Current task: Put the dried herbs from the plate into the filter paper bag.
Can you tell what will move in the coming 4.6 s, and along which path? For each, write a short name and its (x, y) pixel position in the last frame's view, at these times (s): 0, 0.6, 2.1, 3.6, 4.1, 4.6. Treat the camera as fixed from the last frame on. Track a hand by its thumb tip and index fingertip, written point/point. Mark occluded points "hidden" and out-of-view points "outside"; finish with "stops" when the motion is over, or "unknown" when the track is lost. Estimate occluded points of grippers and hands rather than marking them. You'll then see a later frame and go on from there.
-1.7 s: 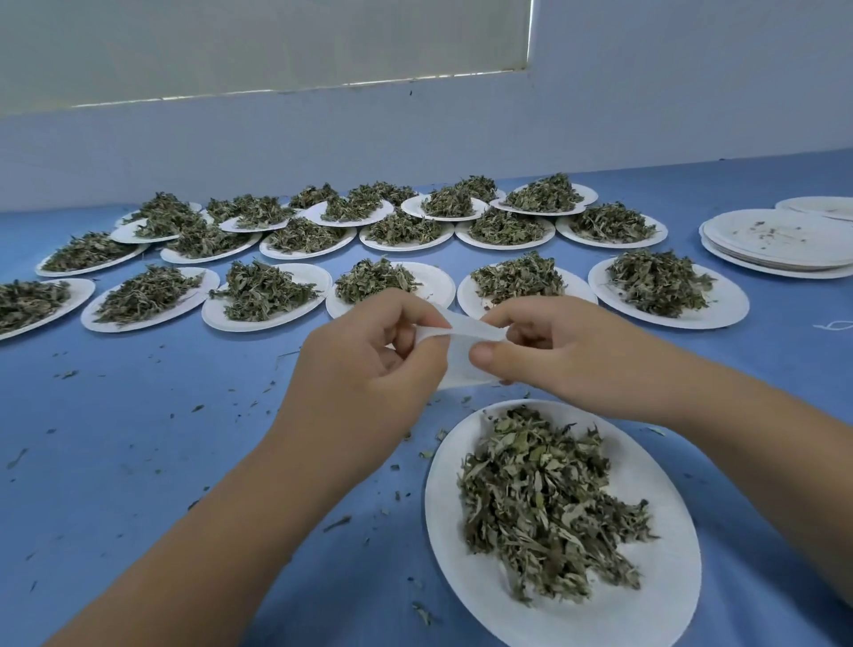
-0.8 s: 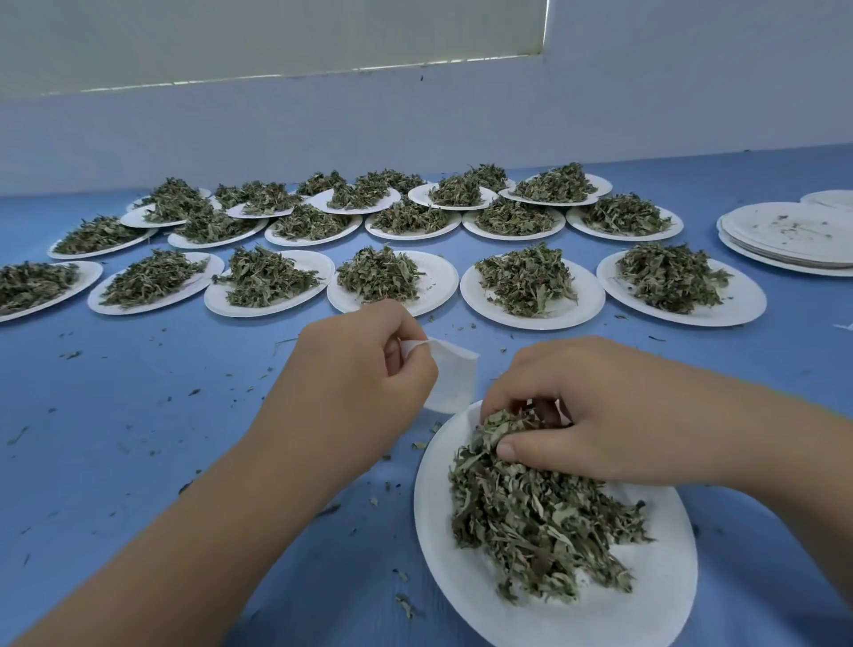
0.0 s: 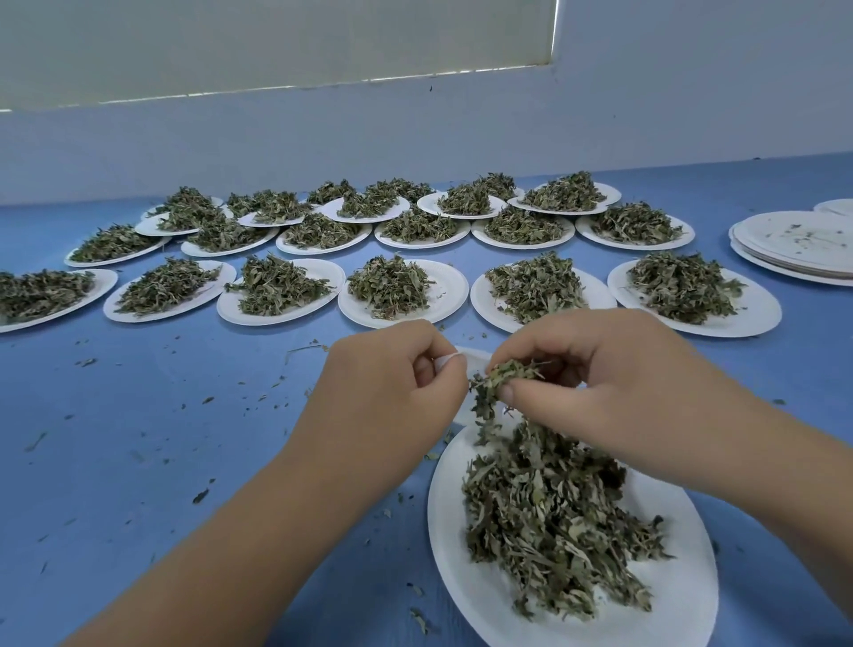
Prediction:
white filter paper bag: (469, 374) (473, 368) (465, 365) (438, 334) (457, 356) (462, 361)
pinch of dried herbs: (501, 386) (491, 387) (475, 361) (426, 341) (445, 363) (450, 368)
pinch of dried herbs: hidden hidden (514, 462) (514, 462) (515, 482) (510, 487)
left hand: (454, 363)/(454, 389) (470, 357)/(471, 383) (448, 330)/(449, 361) (404, 306)/(413, 329) (427, 327)/(433, 351) (432, 332)/(436, 356)
right hand: (504, 393)/(485, 390) (479, 400)/(477, 373) (498, 382)/(513, 349) (484, 527)/(439, 413) (473, 493)/(445, 458) (463, 509)/(461, 467)

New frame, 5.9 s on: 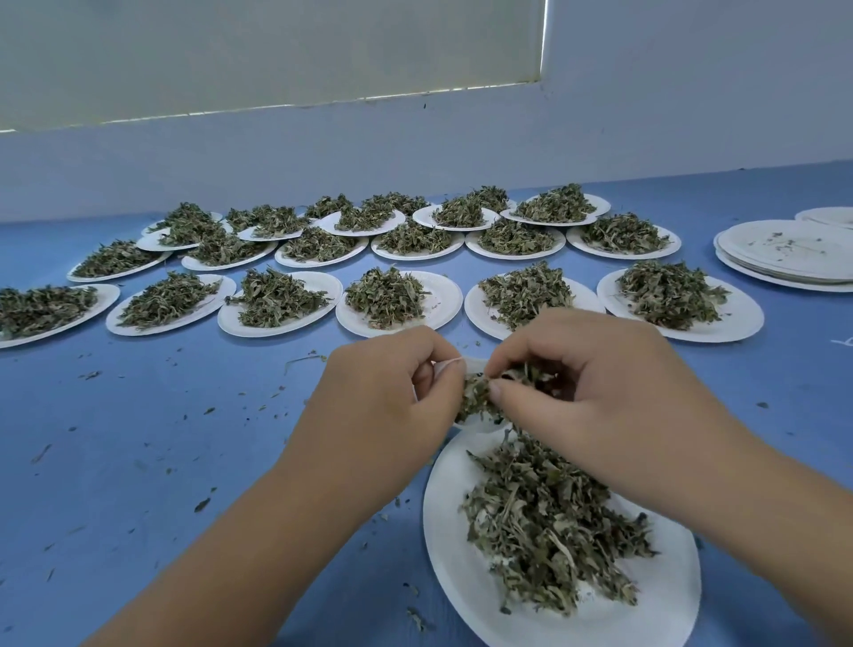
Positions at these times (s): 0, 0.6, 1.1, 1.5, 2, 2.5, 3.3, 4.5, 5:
white filter paper bag: (475, 391) (482, 395) (479, 413) (462, 369) (481, 388) (461, 387) (465, 385) (478, 386) (480, 388)
pinch of dried herbs: (504, 387) (497, 394) (482, 380) (470, 370) (483, 388) (474, 386) (461, 384) (461, 388) (463, 392)
pinch of dried herbs: hidden hidden hidden hidden hidden hidden (546, 467) (546, 467) (563, 453)
left hand: (456, 367)/(461, 389) (470, 368)/(478, 390) (475, 369)/(504, 381) (448, 335)/(467, 348) (472, 362)/(492, 365) (453, 348)/(476, 350) (449, 346)/(473, 348) (451, 352)/(475, 354) (450, 357)/(473, 359)
right hand: (490, 393)/(486, 393) (473, 415)/(487, 394) (477, 401)/(485, 404) (491, 381)/(497, 349) (482, 385)/(497, 382) (463, 429)/(436, 396) (473, 424)/(454, 413) (542, 488)/(499, 439) (541, 479)/(520, 462)

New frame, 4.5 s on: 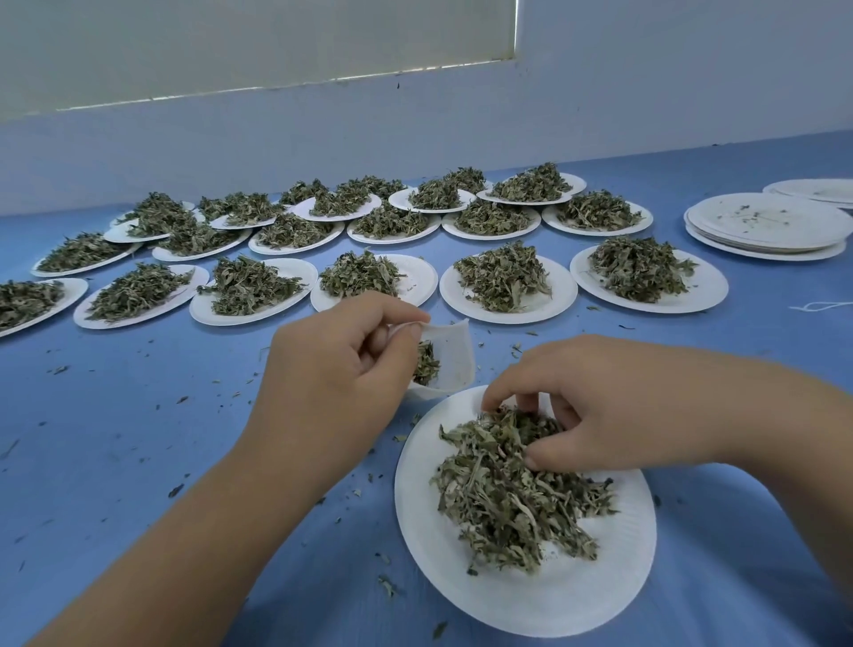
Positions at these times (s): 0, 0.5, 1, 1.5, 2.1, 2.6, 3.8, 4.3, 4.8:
white filter paper bag: (443, 360) (446, 363) (446, 363) (450, 363) (453, 375) (452, 372) (434, 356) (442, 365) (434, 358)
pinch of dried herbs: (526, 431) (530, 423) (525, 422) (511, 394) (491, 375) (470, 364) (447, 351) (445, 371) (441, 354)
left hand: (416, 328)/(438, 328) (416, 334)/(437, 334) (416, 333)/(437, 334) (422, 335)/(442, 335) (450, 351)/(473, 357) (441, 342)/(464, 349) (407, 316)/(432, 318) (432, 327)/(455, 331) (406, 312)/(431, 317)
right hand: (509, 457)/(468, 412) (509, 449)/(488, 433) (503, 437)/(471, 433) (507, 402)/(484, 393) (460, 392)/(451, 368) (446, 392)/(444, 361) (454, 357)/(456, 333) (444, 364)/(441, 364) (481, 307)/(483, 294)

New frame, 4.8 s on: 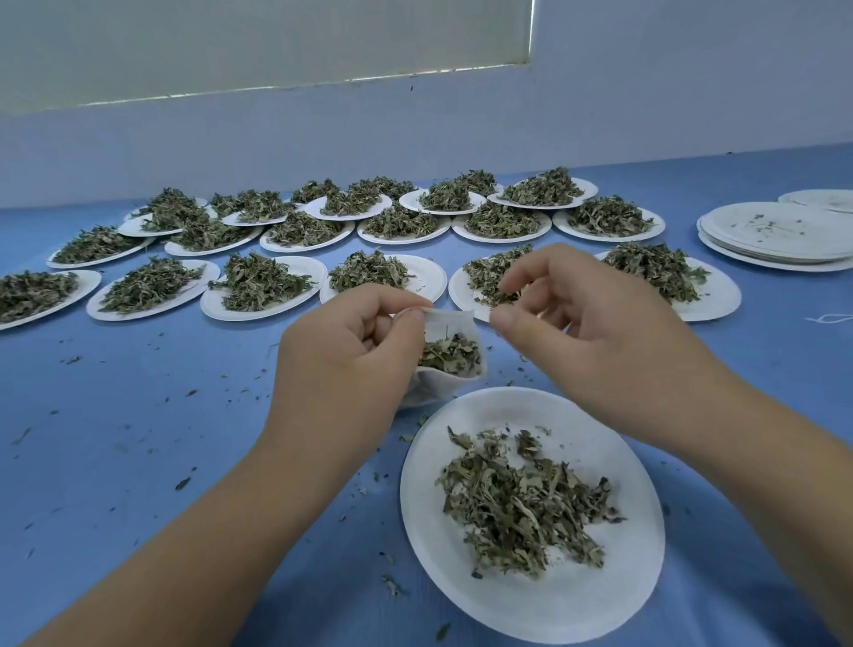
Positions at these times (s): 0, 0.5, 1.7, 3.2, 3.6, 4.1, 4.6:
white filter paper bag: (444, 359) (428, 363) (426, 351) (455, 373) (458, 377) stops
pinch of dried herbs: (450, 355) (431, 352) (418, 345) hidden hidden hidden hidden
pinch of dried herbs: (486, 480) (486, 480) (486, 480) (487, 368) (491, 366) (479, 364) (465, 382)
left hand: (417, 311)/(441, 318) (412, 312)/(436, 317) (404, 299)/(429, 300) (452, 337)/(476, 343) stops
right hand: (493, 308)/(494, 296) (450, 388)/(436, 382) (460, 486)/(440, 413) (452, 396)/(443, 351) (447, 395)/(456, 370) (453, 383)/(455, 358) (464, 373)/(454, 354)

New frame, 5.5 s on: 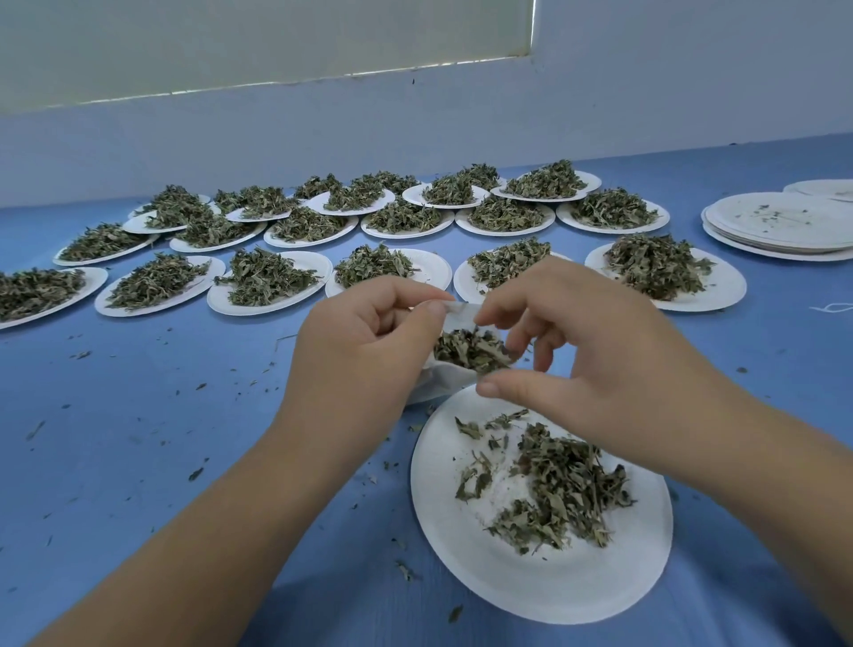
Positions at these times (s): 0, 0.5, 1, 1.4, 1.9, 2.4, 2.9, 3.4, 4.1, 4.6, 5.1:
white filter paper bag: (453, 358) (456, 369) (453, 373) (458, 380) (441, 350) (449, 350) (456, 364) (469, 367) (474, 375) (459, 379) (468, 377)
pinch of dried herbs: (471, 351) (465, 365) (459, 356) (453, 349) (446, 341) (448, 348) (455, 366) hidden hidden hidden hidden
pinch of dried herbs: (562, 488) (562, 488) (562, 488) (562, 488) (562, 488) (544, 468) (532, 418) (498, 366) (488, 364) (483, 367) (479, 371)
left hand: (436, 301)/(459, 308) (457, 318)/(482, 323) (458, 311)/(476, 318) (461, 322)/(486, 327) (414, 290)/(443, 294) (425, 300)/(448, 301) (438, 318)/(458, 324) (456, 335)/(476, 339) (467, 342)/(488, 347) (465, 329)/(483, 336) (464, 331)/(484, 336)
right hand: (469, 389)/(470, 333) (470, 363)/(469, 375) (445, 423)/(446, 406) (452, 428)/(454, 409) (533, 502)/(523, 403) (506, 495)/(486, 457) (519, 442)/(485, 416) (486, 382)/(484, 346) (476, 382)/(489, 355) (463, 376)/(453, 353) (484, 371)/(488, 363)

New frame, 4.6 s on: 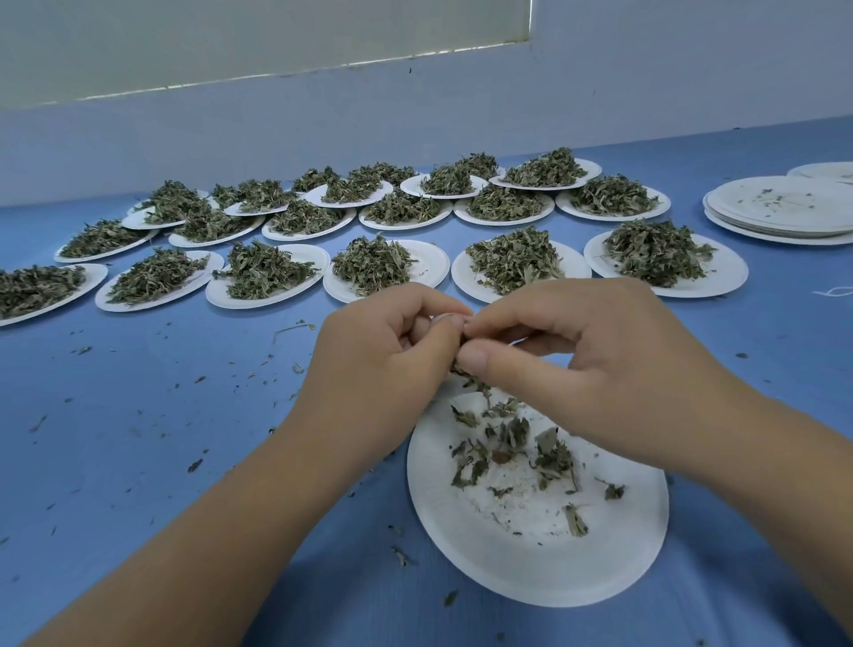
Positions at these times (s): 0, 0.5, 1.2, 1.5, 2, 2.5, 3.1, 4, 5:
white filter paper bag: (453, 367) (462, 365) (463, 363) (456, 351) (451, 350) (462, 355) (495, 352) (450, 345) (498, 369)
pinch of dried herbs: (477, 355) (473, 358) (471, 353) (466, 335) (459, 335) (468, 349) (487, 344) (451, 328) hidden
left hand: (460, 317)/(477, 323) (458, 319)/(478, 323) (450, 310)/(474, 315) (433, 293)/(455, 297) (430, 294)/(452, 299) (447, 310)/(467, 315) (473, 320)/(497, 329) (422, 286)/(445, 291) (481, 325)/(510, 329)
right hand: (455, 363)/(446, 340) (478, 358)/(482, 350) (464, 332)/(487, 330) (475, 409)/(468, 255) (479, 356)/(476, 319) (481, 358)/(485, 365) (461, 368)/(476, 317) (493, 367)/(512, 391) (462, 333)/(469, 349)

